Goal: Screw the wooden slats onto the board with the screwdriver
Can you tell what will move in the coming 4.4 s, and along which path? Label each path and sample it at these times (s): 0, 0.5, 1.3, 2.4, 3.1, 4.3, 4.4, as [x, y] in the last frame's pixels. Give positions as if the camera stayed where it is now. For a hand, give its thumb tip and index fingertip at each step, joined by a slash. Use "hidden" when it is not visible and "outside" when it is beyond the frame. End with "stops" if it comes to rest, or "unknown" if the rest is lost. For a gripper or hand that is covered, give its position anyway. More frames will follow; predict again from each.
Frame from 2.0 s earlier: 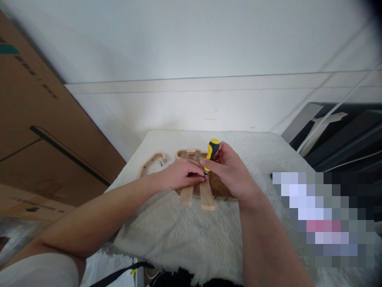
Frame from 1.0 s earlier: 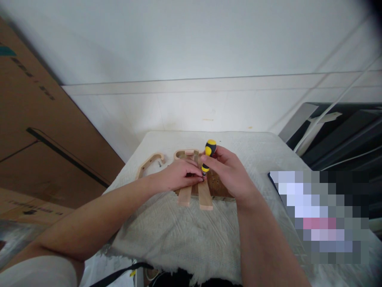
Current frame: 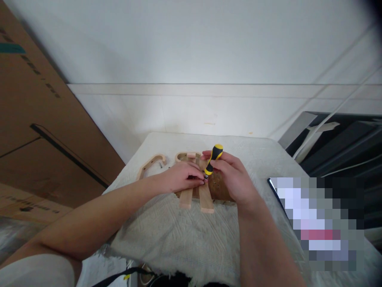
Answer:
right hand: [206, 159]/[203, 158] [209, 161]/[205, 155] [209, 161]/[202, 160] [204, 162]/[206, 162] [206, 160]/[204, 161] [204, 161]/[207, 165] [202, 161]/[210, 164]

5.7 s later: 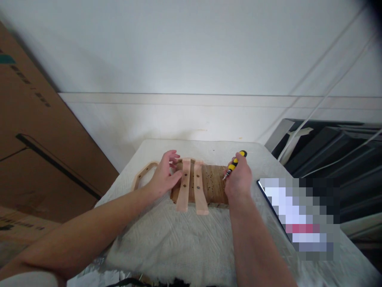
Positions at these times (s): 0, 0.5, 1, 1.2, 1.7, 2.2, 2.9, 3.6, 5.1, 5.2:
yellow and black screwdriver: [235, 163] [216, 165] [211, 161] [209, 161] [207, 160] [206, 159] [203, 157] [206, 160] stops
left hand: [181, 170]/[178, 155] [191, 180]/[185, 156] [190, 177]/[187, 157] [187, 176]/[187, 158] [182, 172]/[186, 158] [182, 172]/[187, 158] [183, 171]/[187, 159] [183, 172]/[187, 159] [191, 188]/[199, 186] [191, 188]/[199, 186]
right hand: [237, 152]/[235, 161] [214, 154]/[215, 164] [205, 158]/[208, 163] [204, 158]/[207, 164] [200, 159]/[202, 155] [199, 163]/[201, 161] [197, 163]/[203, 155] [198, 163]/[203, 161] [200, 162]/[208, 160] [200, 162]/[205, 157]

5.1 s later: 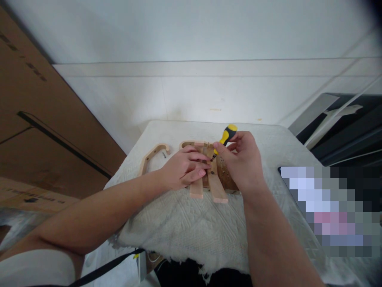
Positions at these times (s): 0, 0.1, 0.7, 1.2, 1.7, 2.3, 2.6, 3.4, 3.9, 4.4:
yellow and black screwdriver: [224, 140] [224, 140] [222, 140] [223, 140] [223, 141] [193, 153] [194, 157] [238, 140] [224, 146] [221, 147]
left hand: [206, 172]/[213, 171] [206, 173]/[212, 170] [206, 171]/[212, 169] [207, 170]/[212, 169] [207, 170]/[213, 170] [210, 175]/[199, 178] [210, 177]/[205, 174] [209, 172]/[213, 169] stops
right hand: [215, 144]/[226, 141] [216, 144]/[222, 138] [218, 143]/[218, 144] [216, 143]/[223, 143] [214, 144]/[217, 143] [203, 157]/[196, 148] [196, 161]/[190, 152] [220, 144]/[231, 146] [211, 151]/[219, 147] [208, 153]/[218, 150]

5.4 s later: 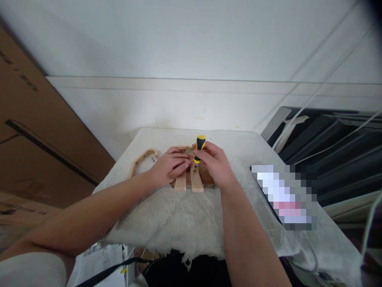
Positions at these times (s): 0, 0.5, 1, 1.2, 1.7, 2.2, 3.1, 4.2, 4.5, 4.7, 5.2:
yellow and black screwdriver: [199, 150] [197, 150] [187, 149] [197, 149] [200, 151] [202, 151] [240, 152] [231, 157] [229, 158] [229, 158] [233, 163]
curved wooden slat: [140, 159] [140, 159] [140, 159] [140, 159] [140, 159] [140, 159] [140, 159] [140, 159] [138, 161] [139, 160] [146, 152]
left hand: [189, 165]/[193, 168] [188, 166]/[194, 166] [189, 167]/[192, 169] [188, 166]/[194, 167] [188, 167]/[194, 167] [188, 167]/[194, 167] [174, 151]/[177, 155] [149, 149]/[153, 143] [152, 154]/[150, 153] [153, 150]/[150, 151] [152, 137]/[155, 136]
right hand: [194, 151]/[193, 150] [191, 151]/[195, 152] [185, 158]/[185, 156] [186, 156]/[192, 154] [191, 154]/[200, 152] [190, 153]/[197, 151] [247, 140]/[241, 148] [231, 147]/[228, 153] [231, 148]/[228, 152] [232, 149]/[229, 154] [237, 151]/[236, 159]

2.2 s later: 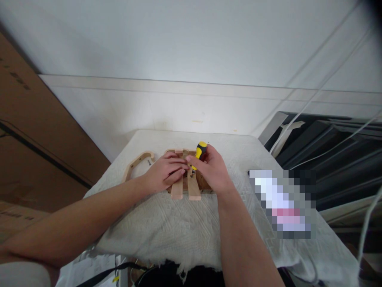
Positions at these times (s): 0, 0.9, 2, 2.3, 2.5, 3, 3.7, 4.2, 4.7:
yellow and black screwdriver: [199, 155] [237, 157] [228, 161] [226, 162] [227, 162] [231, 167] [209, 165] [212, 169] [204, 169]
curved wooden slat: [135, 162] [135, 162] [135, 162] [134, 164] [135, 163] [142, 155] [173, 168] [197, 174] [194, 176]
left hand: [184, 171]/[191, 171] [170, 155]/[173, 158] [145, 152]/[150, 146] [148, 157]/[146, 156] [149, 153]/[146, 154] [147, 140]/[151, 139] [175, 147]/[172, 140] [165, 147]/[166, 143] [146, 161]/[154, 159]
right hand: [187, 157]/[194, 155] [245, 145]/[239, 153] [229, 151]/[226, 157] [229, 152]/[226, 156] [229, 153]/[227, 158] [235, 155]/[234, 164] [199, 155]/[198, 163] [198, 173]/[200, 175] [196, 177]/[200, 181]

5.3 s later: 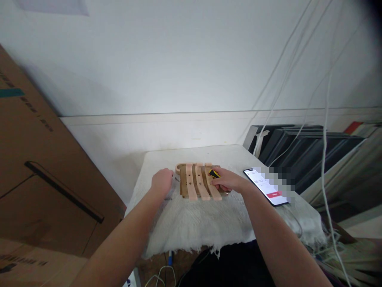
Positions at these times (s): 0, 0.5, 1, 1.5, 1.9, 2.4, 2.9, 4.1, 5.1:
yellow and black screwdriver: [215, 175] [218, 171] [216, 159] [222, 165] [216, 171] [212, 174] [215, 171] [214, 172] [218, 169]
small metal screw: [177, 179] [177, 179] [203, 162] [205, 178] hidden hidden hidden hidden [208, 179]
left hand: [170, 176]/[172, 179] [176, 166]/[177, 165] [205, 159]/[207, 161] [206, 173]/[210, 175] [208, 176]/[210, 182] stops
right hand: [213, 183]/[207, 176] [212, 176]/[210, 175] [207, 166]/[207, 167] [215, 166]/[216, 170] [211, 172]/[209, 174] [210, 175]/[210, 178] [211, 172]/[209, 173] [210, 173]/[208, 176] [215, 171]/[212, 172]

